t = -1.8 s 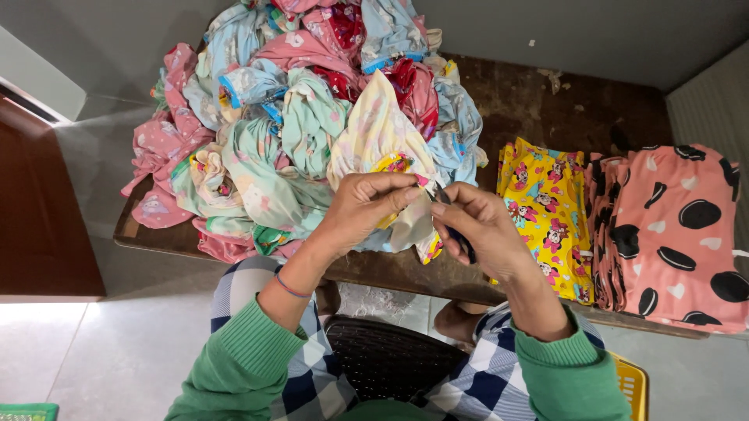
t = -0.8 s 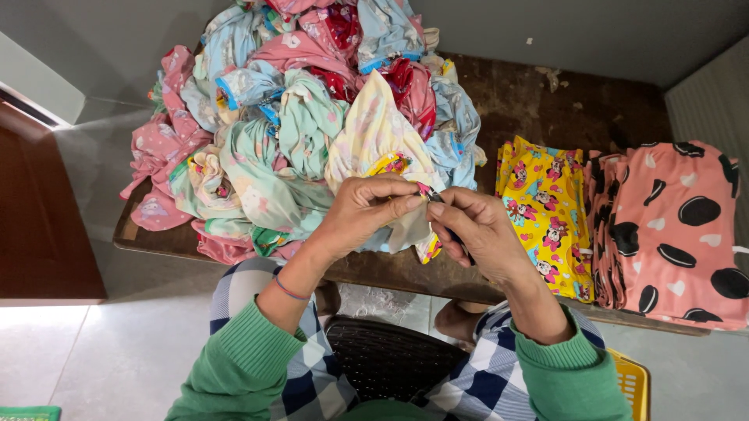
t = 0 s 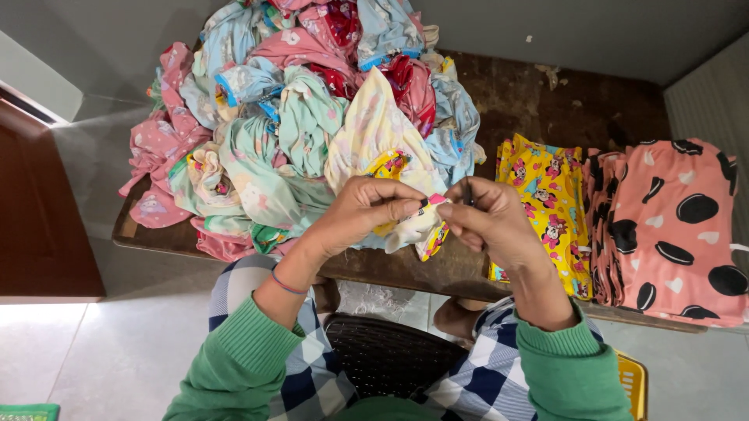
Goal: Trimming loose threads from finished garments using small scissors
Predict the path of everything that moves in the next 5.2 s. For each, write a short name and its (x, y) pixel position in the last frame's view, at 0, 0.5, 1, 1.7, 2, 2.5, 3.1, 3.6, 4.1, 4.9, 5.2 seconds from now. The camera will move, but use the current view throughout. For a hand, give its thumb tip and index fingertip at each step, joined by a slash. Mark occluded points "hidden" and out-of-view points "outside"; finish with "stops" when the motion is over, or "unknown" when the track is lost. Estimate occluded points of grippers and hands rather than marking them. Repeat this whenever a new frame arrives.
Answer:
small dark blue thread snips: (467, 195) (469, 206) (477, 206) (467, 196) (445, 219) (441, 220) (440, 207) (441, 222) (446, 222) (454, 235) (462, 207)
left hand: (418, 203)/(430, 198) (419, 197)/(427, 196) (417, 196)/(424, 193) (409, 190)/(419, 185) (404, 187)/(415, 179) (410, 187)/(418, 178) (408, 187)/(416, 178) (406, 185)/(414, 174) (410, 188)/(419, 179) (410, 190)/(421, 183) (413, 192)/(423, 187)
right hand: (440, 211)/(444, 207) (425, 211)/(435, 194) (433, 207)/(444, 191) (446, 204)/(452, 194) (430, 208)/(429, 209) (424, 210)/(425, 216) (429, 211)/(426, 216) (427, 205)/(426, 216) (430, 205)/(430, 218) (444, 195)/(433, 213) (435, 215)/(443, 177)

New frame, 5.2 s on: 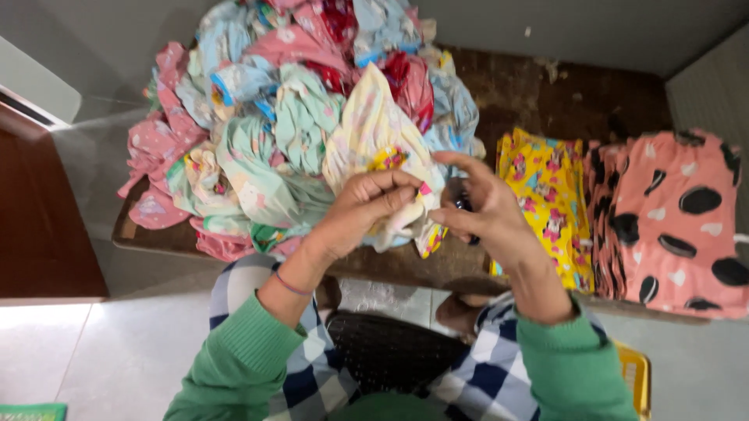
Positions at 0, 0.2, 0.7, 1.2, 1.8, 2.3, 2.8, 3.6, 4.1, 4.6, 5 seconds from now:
small dark blue thread snips: (461, 202) (466, 196) (467, 195) (450, 191) (437, 181) (430, 200) (487, 202) (509, 178) (489, 196) (471, 216) (554, 173)
yellow cartoon-print garment with cream inside: (382, 156) (386, 158) (380, 173) (383, 179) (386, 183) (391, 198) (401, 205) (416, 225) (409, 227) (400, 228) (426, 219)
left hand: (411, 188)/(421, 183) (404, 187)/(415, 183) (405, 252)/(414, 253) (357, 195)/(340, 176) (386, 182)/(388, 172) (384, 161)/(381, 151) (345, 144)/(342, 124) (424, 202)/(438, 204) (425, 191)/(436, 190) (414, 185)/(425, 183) (407, 206)/(418, 209)
right hand: (434, 211)/(441, 172) (437, 211)/(443, 198) (463, 170)/(450, 175) (431, 184)/(432, 183) (403, 193)/(420, 160) (391, 215)/(413, 184) (460, 220)/(452, 204) (478, 206)/(474, 180) (444, 205)/(449, 191) (422, 252)/(434, 212) (502, 161)/(504, 159)

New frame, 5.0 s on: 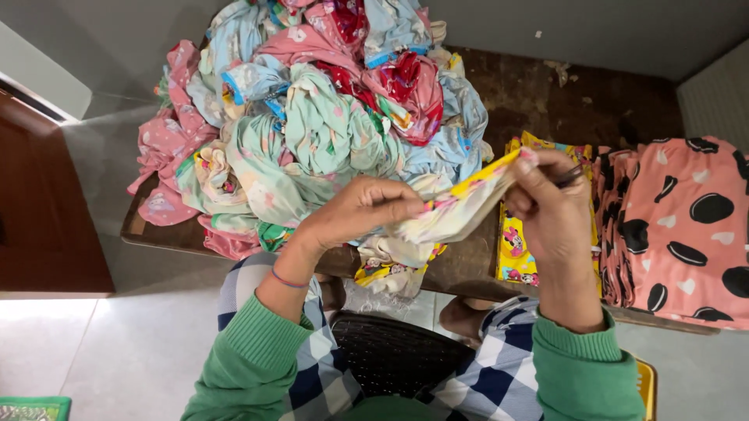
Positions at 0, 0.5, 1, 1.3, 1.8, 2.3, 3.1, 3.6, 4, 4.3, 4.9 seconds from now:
small dark blue thread snips: (565, 177) (500, 210) (515, 197) (483, 200) (460, 198) (458, 194) (517, 177) (485, 194) (490, 198) (480, 208) (476, 203)
yellow cartoon-print garment with cream inside: (435, 220) (413, 237) (420, 228) (416, 227) (415, 235) (417, 236) (424, 230) (418, 234) stops
left hand: (417, 207)/(427, 210) (433, 209)/(441, 206) (432, 194)/(441, 189) (429, 179)/(433, 175) (433, 185)/(438, 170) (436, 185)/(438, 169) (436, 197)/(445, 192) (434, 193)/(438, 192) (435, 202)/(439, 204) (434, 199)/(441, 200) (426, 189)/(435, 187)
right hand: (513, 164)/(515, 161) (439, 217)/(447, 189) (470, 190)/(473, 195) (473, 190)/(466, 192) (447, 194)/(449, 214) (452, 190)/(446, 216) (477, 183)/(481, 184) (451, 208)/(460, 194) (448, 208)/(458, 193) (442, 208)/(448, 197) (450, 212)/(462, 201)

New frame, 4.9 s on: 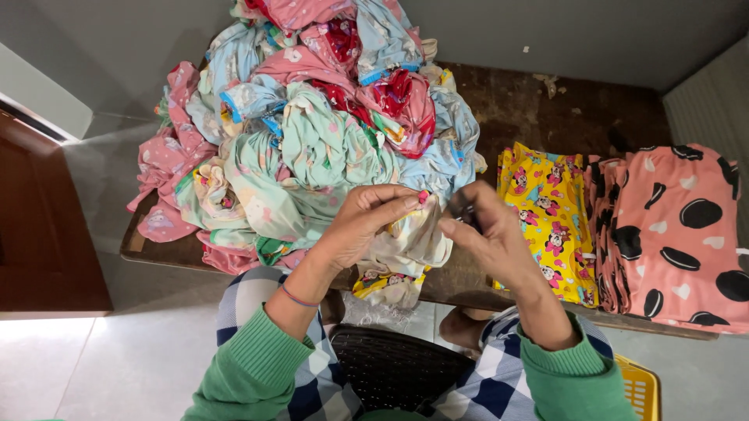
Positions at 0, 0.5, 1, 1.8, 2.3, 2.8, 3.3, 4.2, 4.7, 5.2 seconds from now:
small dark blue thread snips: (465, 214) (447, 209) (443, 205) hidden hidden hidden hidden (471, 271) stops
yellow cartoon-print garment with cream inside: (406, 246) (402, 247) (405, 247) (397, 260) (384, 313) hidden outside (408, 401) (458, 393) (479, 387)
left hand: (416, 201)/(425, 199) (418, 200)/(427, 194) (422, 200)/(429, 190) (372, 224)/(373, 214) (347, 249)/(375, 249) unknown
right hand: (440, 223)/(452, 212) (435, 214)/(438, 216) (443, 211)/(443, 224) (479, 252)/(479, 233) (456, 259)/(470, 243) unknown

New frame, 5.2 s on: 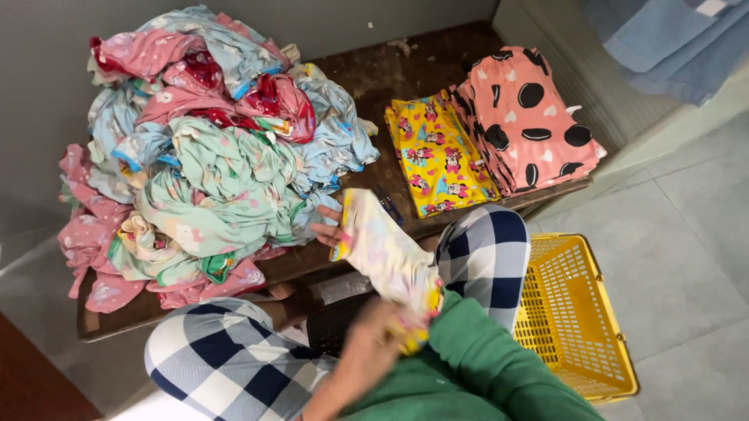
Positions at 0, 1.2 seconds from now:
yellow cartoon-print garment with cream inside: (390, 263) (347, 290)
left hand: (407, 336)/(409, 325) (309, 296)/(312, 285)
right hand: (347, 218)/(337, 200) (373, 307)/(352, 292)

